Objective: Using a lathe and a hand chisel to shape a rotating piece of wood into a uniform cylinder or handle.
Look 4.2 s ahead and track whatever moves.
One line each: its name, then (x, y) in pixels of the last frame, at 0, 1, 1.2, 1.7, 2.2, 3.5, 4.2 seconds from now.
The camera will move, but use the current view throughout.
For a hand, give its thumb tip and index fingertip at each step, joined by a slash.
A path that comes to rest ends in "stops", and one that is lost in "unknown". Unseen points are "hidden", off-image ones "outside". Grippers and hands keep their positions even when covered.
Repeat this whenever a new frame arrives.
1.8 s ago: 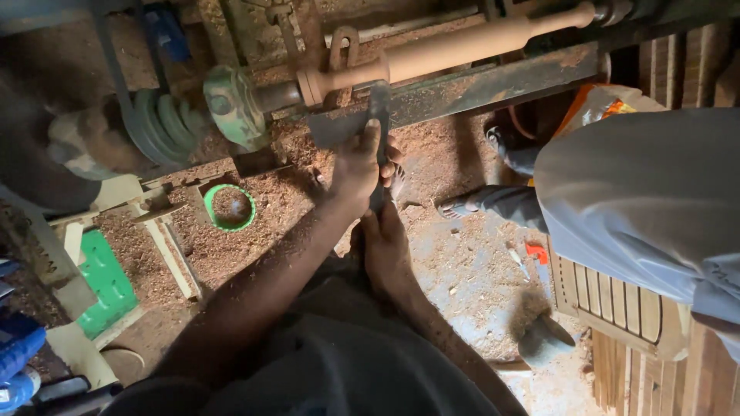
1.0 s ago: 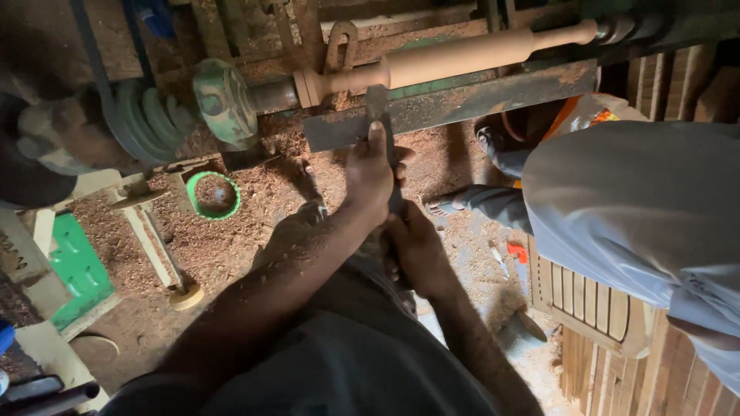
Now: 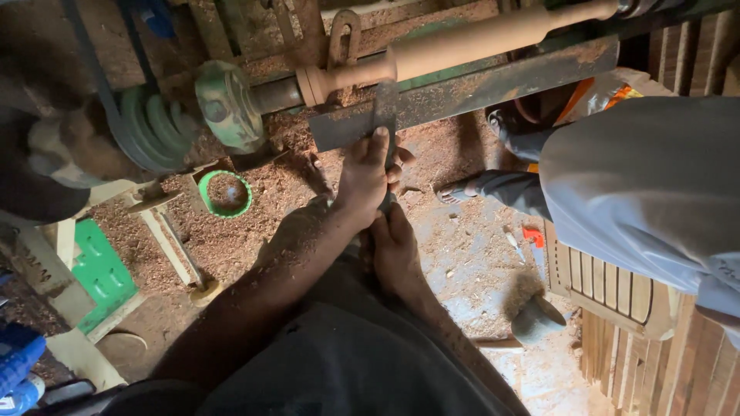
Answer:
flat dark metal chisel: (385, 173) (388, 163) (391, 161) (386, 159) (384, 153) (399, 209) (391, 160)
left hand: (382, 130)/(398, 145) (386, 130)/(404, 143) (389, 129)/(408, 141) (387, 127)/(405, 141) (386, 121)/(403, 138) (378, 149)/(410, 154) (393, 125)/(409, 152)
right hand: (375, 212)/(370, 221) (385, 202)/(374, 201) (381, 202)/(368, 203) (378, 196)/(367, 199) (377, 193)/(367, 200) (408, 228)/(395, 231) (380, 181)/(368, 188)

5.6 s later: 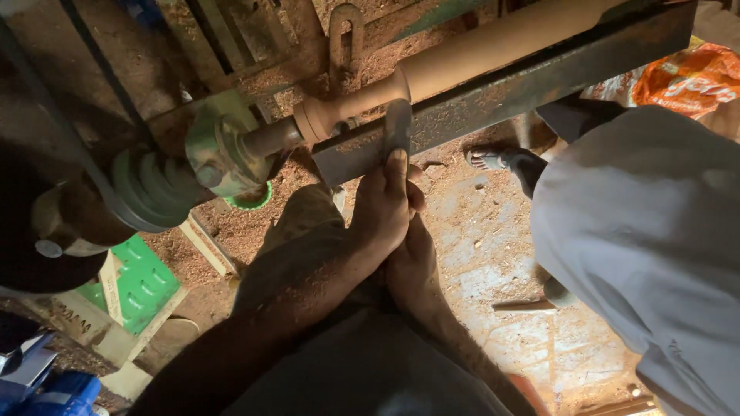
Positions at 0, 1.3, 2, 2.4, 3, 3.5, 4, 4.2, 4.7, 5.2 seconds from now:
flat dark metal chisel: (394, 191) (414, 204) (393, 193) (402, 207) (395, 206) (385, 192) (376, 191) (374, 190) (388, 203) (430, 208)
left hand: (401, 153)/(420, 178) (383, 155)/(412, 173) (393, 153)/(410, 169) (373, 150)/(404, 178) (387, 167)/(406, 173) (385, 162)/(402, 188) (383, 160)/(398, 190) (380, 159)/(395, 186) (377, 165)/(399, 182) (406, 167)/(426, 178)
right hand: (395, 224)/(386, 213) (417, 208)/(408, 214) (396, 218)/(382, 216) (406, 212)/(393, 214) (386, 226)/(377, 213) (376, 222)/(370, 210) (370, 221)/(366, 205) (370, 219)/(367, 206) (390, 220)/(385, 200) (434, 215)/(415, 195)

